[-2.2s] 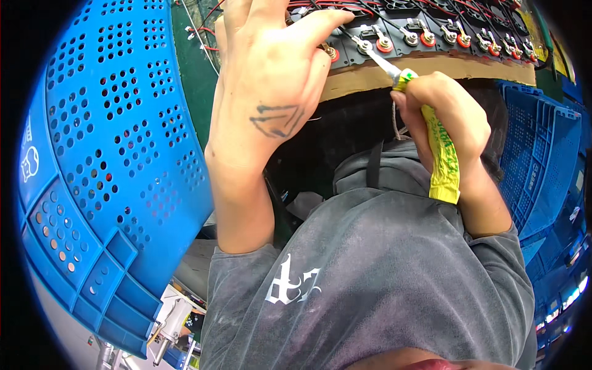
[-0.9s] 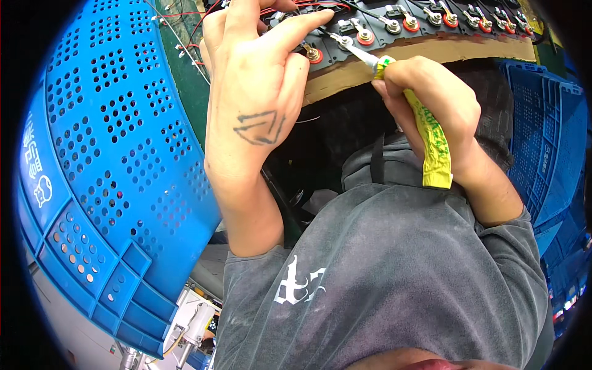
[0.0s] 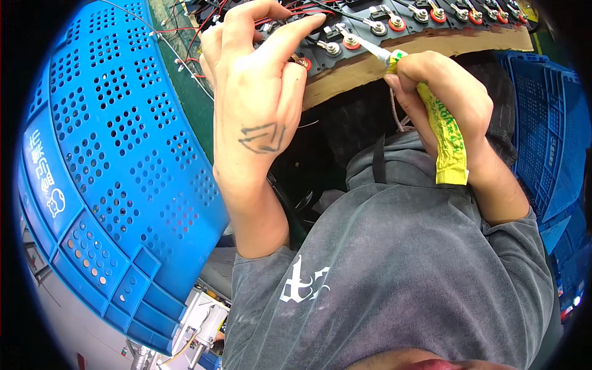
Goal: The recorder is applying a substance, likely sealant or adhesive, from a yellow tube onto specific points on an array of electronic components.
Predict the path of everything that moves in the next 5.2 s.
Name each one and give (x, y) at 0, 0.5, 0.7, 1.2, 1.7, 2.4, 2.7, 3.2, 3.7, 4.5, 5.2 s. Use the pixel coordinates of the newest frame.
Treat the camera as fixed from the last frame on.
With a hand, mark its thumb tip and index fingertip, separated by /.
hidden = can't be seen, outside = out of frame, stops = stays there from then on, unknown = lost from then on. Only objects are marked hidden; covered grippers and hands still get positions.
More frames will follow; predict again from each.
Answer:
yellow adhesive tube with white nozzle: (432, 104) (428, 104) (431, 112) (448, 101) (446, 103) (441, 106) (451, 102) (454, 107) (452, 107) (462, 108) (469, 97)
left hand: (283, 65)/(314, 18) (276, 66)/(322, 20) (284, 68)/(316, 26) (313, 60)/outside (297, 51)/outside (303, 47)/outside (308, 47)/outside (308, 45)/(353, 1) (304, 46)/outside (310, 41)/(339, 2) (373, 27)/outside
right hand: (391, 78)/(399, 74) (389, 79)/(397, 72) (390, 88)/(401, 80) (412, 85)/(416, 61) (410, 83)/(414, 62) (406, 80)/(418, 70) (412, 74)/(426, 65) (419, 91)/(422, 67) (418, 92)/(420, 68) (429, 87)/(441, 72) (436, 79)/(446, 59)

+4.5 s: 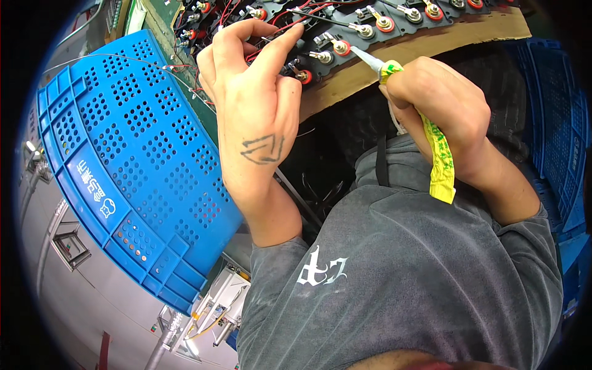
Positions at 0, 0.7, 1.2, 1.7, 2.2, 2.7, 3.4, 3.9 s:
yellow adhesive tube with white nozzle: (426, 120) (437, 107) (441, 107) (468, 102) (465, 101) (459, 102) (477, 100) (476, 102)
left hand: (280, 76)/(297, 34) (321, 59)/outside (323, 58)/outside (323, 60)/outside (332, 59)/(344, 0) (334, 58)/outside (324, 50)/outside (336, 45)/outside
right hand: (396, 100)/(394, 88) (404, 90)/(402, 72) (406, 90)/(406, 70) (424, 67)/(435, 66) (425, 81)/(432, 62) (423, 84)/(427, 64) (441, 77)/(449, 64) (442, 84)/(449, 66)

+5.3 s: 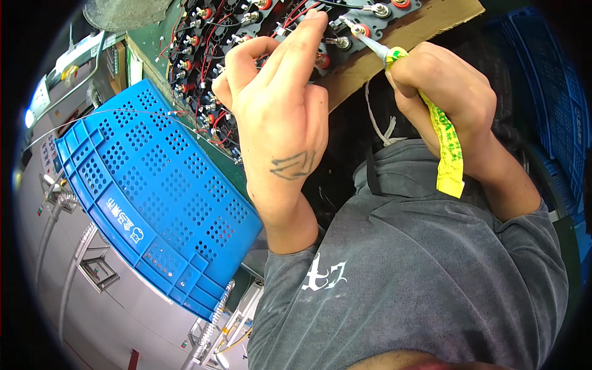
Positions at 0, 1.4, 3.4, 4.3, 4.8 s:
yellow adhesive tube with white nozzle: (433, 107) (460, 91) (476, 83) (493, 75) (499, 62)
left hand: (297, 85)/(331, 19) (335, 54)/outside unknown
right hand: (401, 82)/(401, 78) (422, 68)/(428, 56) (433, 46)/(445, 45) (448, 31)/(460, 35) (453, 24)/(468, 28)

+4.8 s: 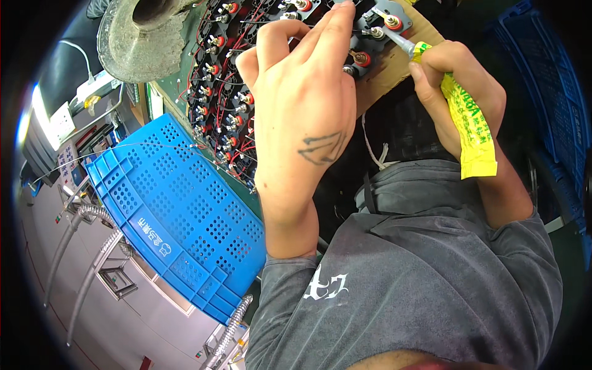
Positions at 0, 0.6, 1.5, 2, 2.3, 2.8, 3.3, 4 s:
yellow adhesive tube with white nozzle: (457, 96) (452, 103) (453, 104) (476, 96) (470, 92) (474, 94) (472, 89) (460, 131)
left hand: (320, 77)/(340, 15) (322, 76)/(349, 15) (327, 77)/(355, 17) (330, 75)/(358, 14) (333, 74)/(359, 15) (335, 76)/(360, 16) (337, 73)/(364, 15) (375, 170)/(376, 125)
right hand: (412, 67)/(422, 70) (407, 75)/(418, 79) (409, 72)/(419, 76) (431, 62)/(443, 67) (427, 61)/(439, 65) (430, 61)/(443, 64) (430, 58)/(442, 63) (418, 125)/(443, 105)

